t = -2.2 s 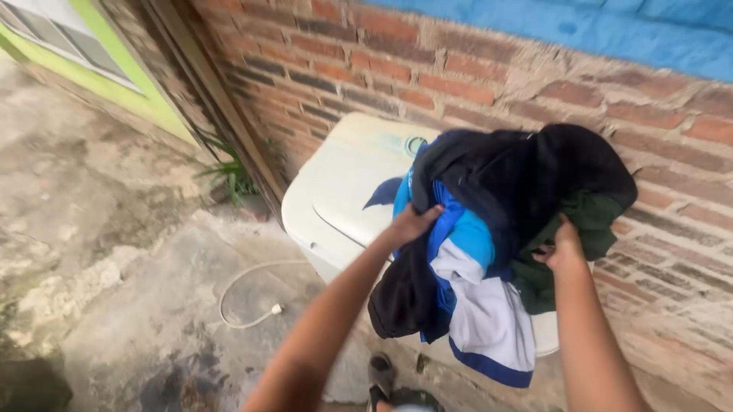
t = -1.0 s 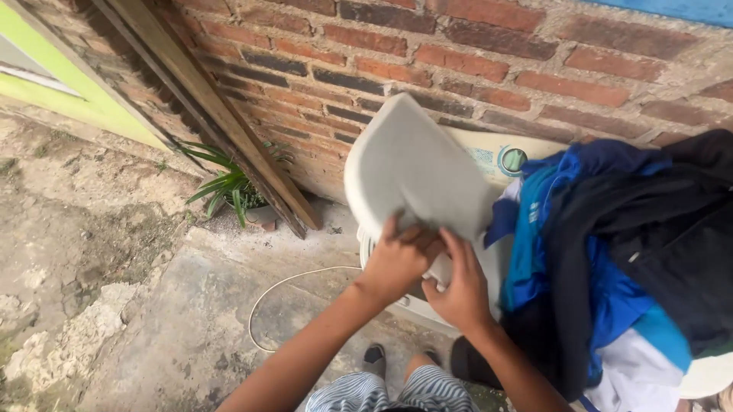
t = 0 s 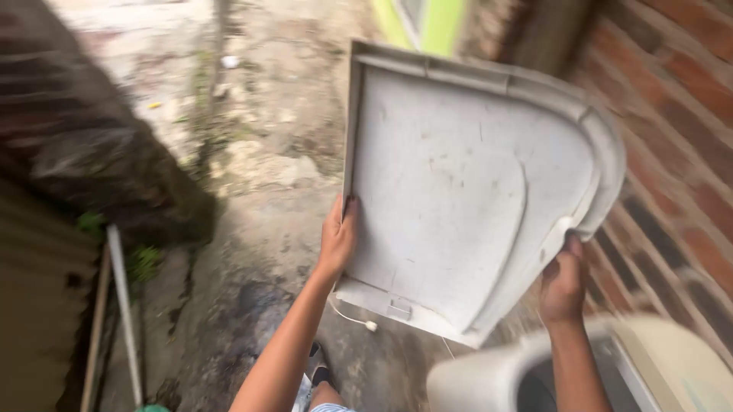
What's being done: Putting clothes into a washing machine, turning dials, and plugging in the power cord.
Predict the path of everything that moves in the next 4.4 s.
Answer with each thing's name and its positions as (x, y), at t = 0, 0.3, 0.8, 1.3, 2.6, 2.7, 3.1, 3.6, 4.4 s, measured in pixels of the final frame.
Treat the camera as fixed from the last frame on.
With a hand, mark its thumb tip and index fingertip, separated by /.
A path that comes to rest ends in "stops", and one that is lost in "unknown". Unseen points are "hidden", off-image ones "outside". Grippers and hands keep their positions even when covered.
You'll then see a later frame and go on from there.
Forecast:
white plastic washer lid: (464, 192) (221, 160) (32, 128) outside outside hidden hidden hidden hidden
left hand: (351, 200)/(358, 204) (153, 204)/(152, 192) (14, 188)/outside outside (135, 131)/(163, 129) (159, 159)/(188, 159) (251, 272)/(277, 281) (474, 391)/(495, 399) outside
right hand: (560, 252)/(551, 225) (310, 186)/(322, 161) (129, 128)/(137, 111) (57, 62)/(72, 47) (145, 150)/(169, 151) (159, 189)/(186, 190) (227, 351)/(254, 350) outside outside

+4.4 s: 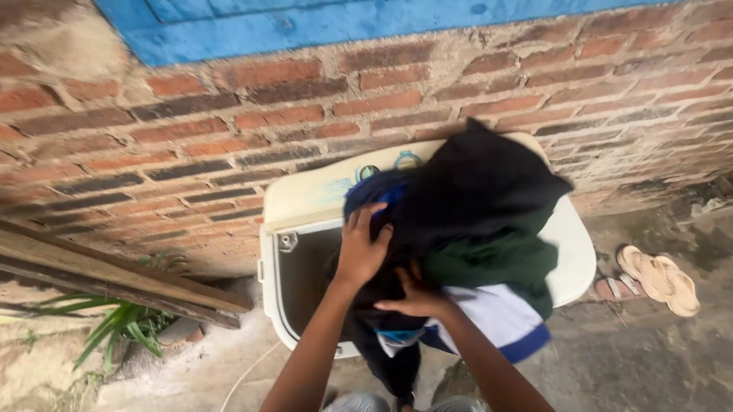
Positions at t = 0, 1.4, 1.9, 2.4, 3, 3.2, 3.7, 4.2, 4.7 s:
bundle of dark, blue and white clothes: (452, 235) (370, 338) stops
white twin-tub washing machine: (424, 246) (440, 238) (427, 253) (445, 276) (443, 266) (443, 264) (430, 263) (431, 260) (412, 243)
left hand: (388, 229)/(381, 205) (242, 289)/(227, 277) (206, 277)/(195, 265) (228, 259)/(228, 248) (274, 227)/(272, 233) (285, 223)/(279, 228) (250, 219)/(250, 228) (239, 242)/(254, 256) (238, 221)/(236, 210)
right hand: (384, 305)/(403, 265) (256, 233)/(275, 229) (249, 281)/(272, 248) (257, 267)/(275, 253) (282, 199)/(287, 199) (279, 197)/(285, 196) (277, 194)/(282, 194) (299, 204)/(310, 204) (289, 202)/(289, 164)

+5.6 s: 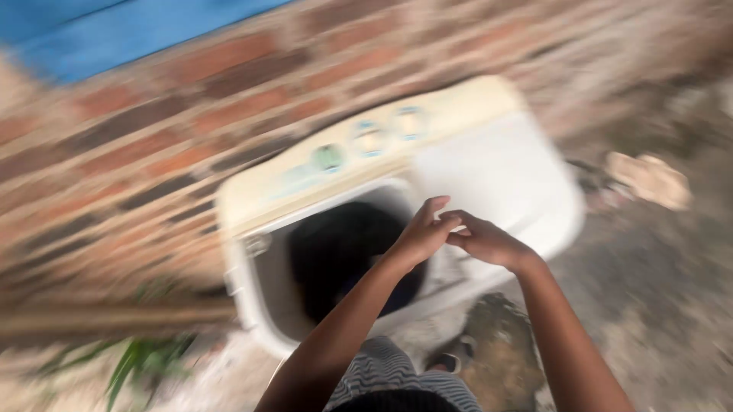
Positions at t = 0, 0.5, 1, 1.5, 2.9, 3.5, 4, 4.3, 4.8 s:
left hand: (458, 222)/(447, 201) outside outside outside outside outside outside outside outside
right hand: (446, 241)/(447, 222) outside outside outside outside outside outside outside outside

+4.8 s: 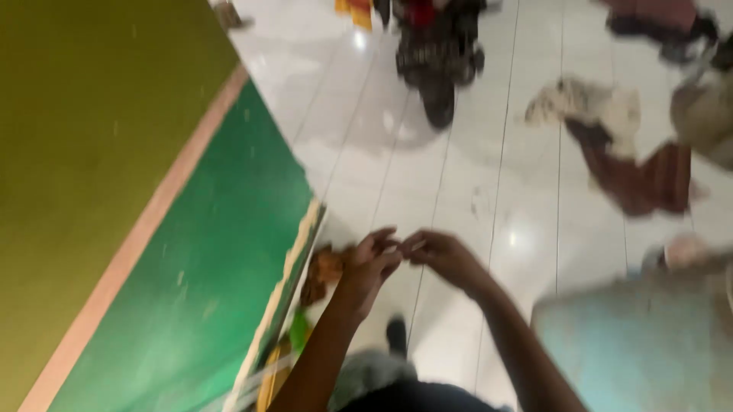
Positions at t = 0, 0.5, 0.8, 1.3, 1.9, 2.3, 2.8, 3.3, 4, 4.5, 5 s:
left hand: (398, 256)/(397, 233) (361, 50)/(358, 43) (320, 9)/(314, 9) outside outside outside outside outside outside outside outside
right hand: (407, 252)/(403, 254) (368, 50)/(368, 57) outside/(328, 3) outside outside outside outside outside outside outside outside

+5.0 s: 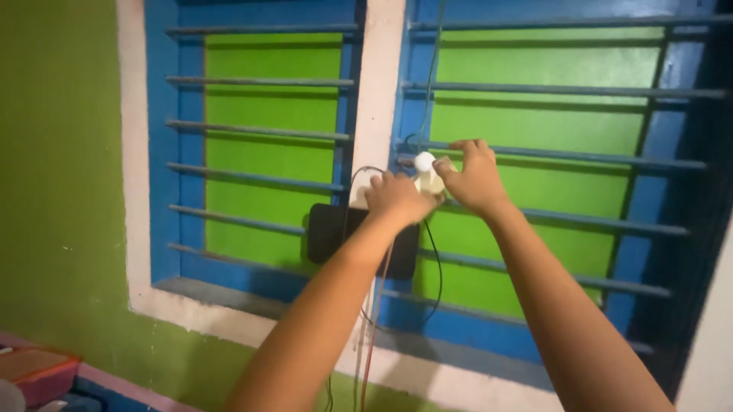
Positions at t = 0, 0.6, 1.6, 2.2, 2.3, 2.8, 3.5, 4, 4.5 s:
cream power strip with reddish cord: (431, 183) (435, 176) (471, 179) (453, 180) (451, 181) (464, 141) outside outside outside
white plug on green cord: (425, 162) (444, 157) (484, 147) (458, 156) (458, 157) (509, 140) stops
left hand: (442, 198)/(402, 183) (431, 202)/(419, 165) (458, 194)/(455, 168) (441, 194)/(442, 184) (439, 193)/(439, 186) (465, 155)/(444, 143) outside outside/(638, 13) outside
right hand: (437, 166)/(453, 148) (439, 174)/(442, 148) (475, 152)/(487, 148) (454, 148)/(465, 154) (450, 148)/(461, 152) (511, 108)/(527, 75) outside outside outside

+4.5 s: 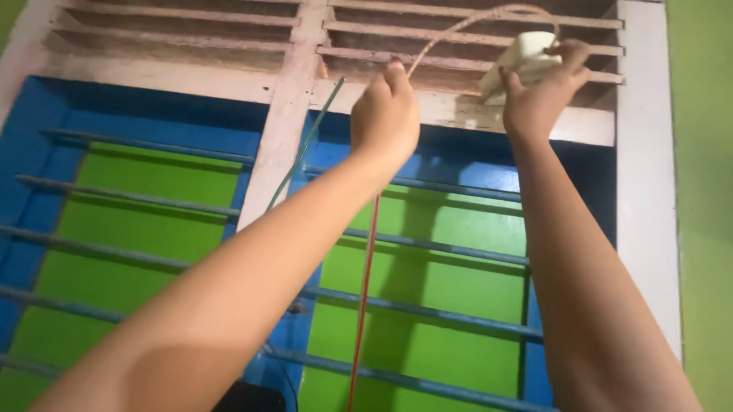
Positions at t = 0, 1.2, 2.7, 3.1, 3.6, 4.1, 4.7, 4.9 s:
cream power strip with reddish cord: (521, 65) (492, 86) hidden hidden hidden hidden hidden hidden
left hand: (398, 61)/(406, 90) (454, 79)/(450, 90) (479, 179)/(465, 179) (475, 231)/(459, 205) (299, 349)/(273, 259) unknown
right hand: (505, 74)/(558, 41) (506, 126)/(507, 91) (488, 153)/(482, 118) (503, 191)/(484, 132) (230, 402)/(301, 231) unknown

